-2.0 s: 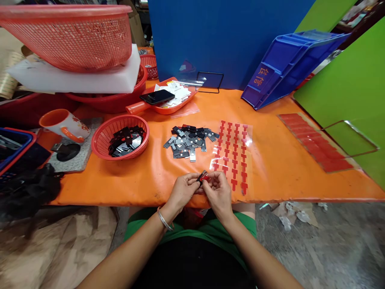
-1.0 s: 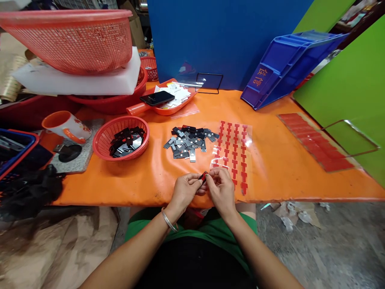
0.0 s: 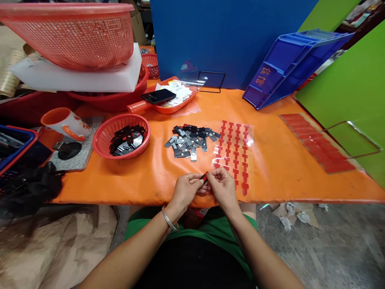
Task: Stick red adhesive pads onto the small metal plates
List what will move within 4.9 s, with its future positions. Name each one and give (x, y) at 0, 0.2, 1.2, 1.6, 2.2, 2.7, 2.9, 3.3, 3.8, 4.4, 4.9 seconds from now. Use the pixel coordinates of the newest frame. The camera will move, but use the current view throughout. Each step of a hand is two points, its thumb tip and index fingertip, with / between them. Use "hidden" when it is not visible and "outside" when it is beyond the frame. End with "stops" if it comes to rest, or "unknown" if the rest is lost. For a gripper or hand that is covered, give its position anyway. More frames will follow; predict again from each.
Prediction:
small dark metal plate: (204, 177) (203, 177) (201, 176) (201, 175) (199, 179) (119, 142) hidden hidden hidden hidden hidden
small dark metal plate: (194, 157) (194, 157) (194, 157) (194, 157) (194, 157) (193, 155) (197, 152) (186, 175) (191, 171) (206, 172) (217, 168)
left hand: (206, 179)/(207, 178) (205, 180)/(206, 178) (204, 178)/(206, 176) (203, 178)/(205, 175) (204, 179)/(202, 178) (127, 140)/(127, 130) (153, 152)/(156, 149) (175, 167)/(177, 164) (196, 175)/(196, 172) (205, 174)/(209, 173) (217, 170)/(220, 170)
right hand: (206, 172)/(212, 175) (205, 172)/(212, 176) (205, 169)/(216, 167) (204, 168)/(206, 168) (201, 168)/(204, 176) (192, 158)/(193, 159) (203, 155)/(201, 158) (197, 174)/(194, 177) (200, 174)/(198, 180) (232, 177)/(229, 179) (227, 177)/(226, 178)

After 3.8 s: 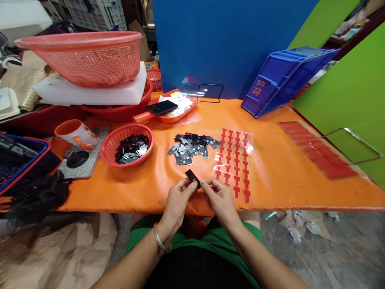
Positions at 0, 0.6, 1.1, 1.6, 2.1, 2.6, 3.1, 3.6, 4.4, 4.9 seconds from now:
small dark metal plate: (192, 178) (207, 179) (218, 175) (217, 176) (215, 177) (209, 183) stops
red adhesive pad: hidden (228, 188) (228, 188) (228, 188) (229, 185) (214, 183) (212, 184) stops
left hand: (198, 182)/(197, 179) (207, 181)/(211, 180) (219, 176)/(221, 177) (219, 178)/(220, 177) (217, 185)/(218, 177) (211, 191)/(215, 184) (213, 191)/(215, 184) (213, 190)/(215, 184) (211, 185)/(213, 185) (210, 185)/(213, 185)
right hand: (202, 181)/(200, 187) (233, 184)/(230, 186) (229, 184)/(227, 185) (231, 184)/(230, 188) (229, 185)/(234, 185) (213, 184)/(218, 182) (211, 184)/(215, 183) (211, 184)/(215, 183) (216, 181)/(215, 182) (215, 180)/(214, 182)

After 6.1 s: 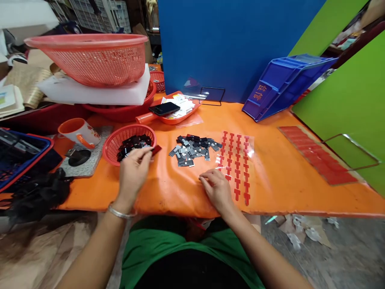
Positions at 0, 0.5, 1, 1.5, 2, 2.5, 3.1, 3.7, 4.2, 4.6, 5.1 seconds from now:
small dark metal plate: (156, 150) (135, 151) stops
small dark metal plate: (189, 163) (186, 162) (192, 171) (203, 178) (227, 180) (234, 182) (231, 181) (225, 186) (222, 187) stops
red adhesive pad: (156, 149) (135, 151) stops
red adhesive pad: hidden hidden hidden hidden hidden (238, 193) (242, 195) (231, 190) (225, 190) stops
left hand: (152, 153)/(155, 148) (154, 157)/(157, 153) (197, 175)/(197, 177) (202, 179)/(204, 179) (229, 183)/(226, 181) (232, 185)/(233, 183) (227, 184)/(229, 183) (224, 194)/(226, 186) (222, 195)/(226, 189) stops
right hand: (203, 176)/(199, 178) (189, 162)/(187, 166) (197, 180)/(193, 183) (234, 183)/(229, 183) (241, 191)/(238, 193) (243, 194)/(240, 193) (245, 193)/(244, 195) (230, 189)/(235, 190) (225, 189)/(228, 190) stops

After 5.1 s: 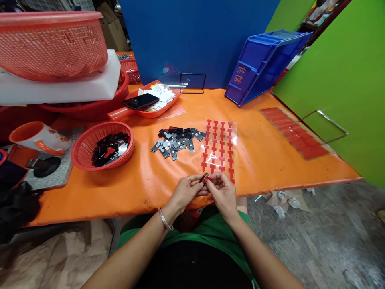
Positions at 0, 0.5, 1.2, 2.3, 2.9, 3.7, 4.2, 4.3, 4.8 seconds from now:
small dark metal plate: (203, 177) (204, 179) (203, 180) (111, 143) hidden hidden hidden hidden hidden
left hand: (207, 184)/(209, 179) (207, 181)/(208, 179) (207, 181)/(209, 179) (105, 142)/(108, 136) (165, 164)/(165, 170) stops
right hand: (206, 178)/(210, 179) (210, 177)/(210, 178) (207, 175)/(213, 173) (206, 189)/(205, 193) (222, 193)/(219, 198) (211, 157)/(210, 160) (199, 137)/(198, 128) (199, 137)/(198, 130) (190, 136)/(187, 133)

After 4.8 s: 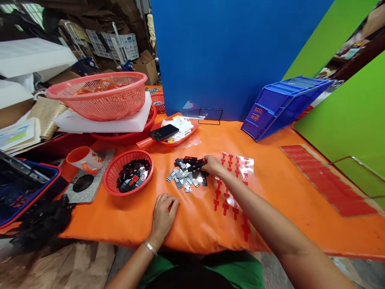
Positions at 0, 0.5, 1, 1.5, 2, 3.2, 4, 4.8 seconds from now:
small dark metal plate: hidden hidden (207, 179) (195, 197) (194, 204) (201, 205) (239, 213) (237, 214)
red adhesive pad: (246, 231) (246, 231) (246, 231) (246, 231) (246, 231) (246, 231) (247, 231) (269, 238)
left hand: (177, 200)/(179, 204) (177, 199)/(178, 204) (177, 200)/(177, 206) (194, 199)/(196, 199) (191, 205)/(191, 208) (203, 208)/(202, 208) (243, 217)/(238, 216) (238, 217)/(237, 216)
right hand: (204, 169)/(202, 166) (205, 175)/(203, 171) (207, 177)/(214, 176) (198, 199)/(203, 197) (206, 212)/(196, 202) (250, 222)/(248, 226) (251, 231)/(246, 227) (270, 235)/(270, 235)

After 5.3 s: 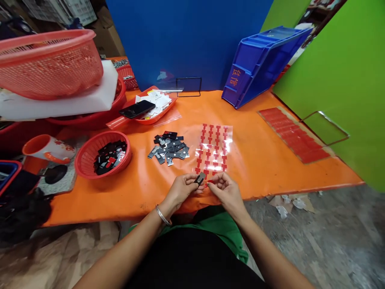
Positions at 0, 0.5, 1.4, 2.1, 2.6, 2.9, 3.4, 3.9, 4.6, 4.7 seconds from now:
small dark metal plate: (200, 178) (196, 179) (195, 179) (195, 179) (194, 181) (194, 181) (193, 186) (195, 185) (106, 157) (104, 156)
red adhesive pad: (210, 182) (199, 181) (198, 180) (196, 179) (196, 179) (196, 178) (195, 181) (198, 181) hidden hidden
left hand: (201, 185)/(202, 178) (198, 186)/(199, 180) (197, 186)/(199, 181) (198, 181)/(198, 180) (198, 181)/(197, 181) (198, 181)/(197, 181) (197, 182)/(198, 182) (200, 181)/(197, 183) (110, 152)/(112, 149) (110, 154)/(111, 148)
right hand: (207, 181)/(213, 181) (197, 181)/(202, 180) (196, 180)/(201, 180) (197, 182)/(198, 181) (197, 176)/(201, 178) (196, 176)/(200, 178) (196, 177)/(206, 167) (201, 170)/(200, 182) (184, 167)/(181, 167) (182, 161)/(180, 158)

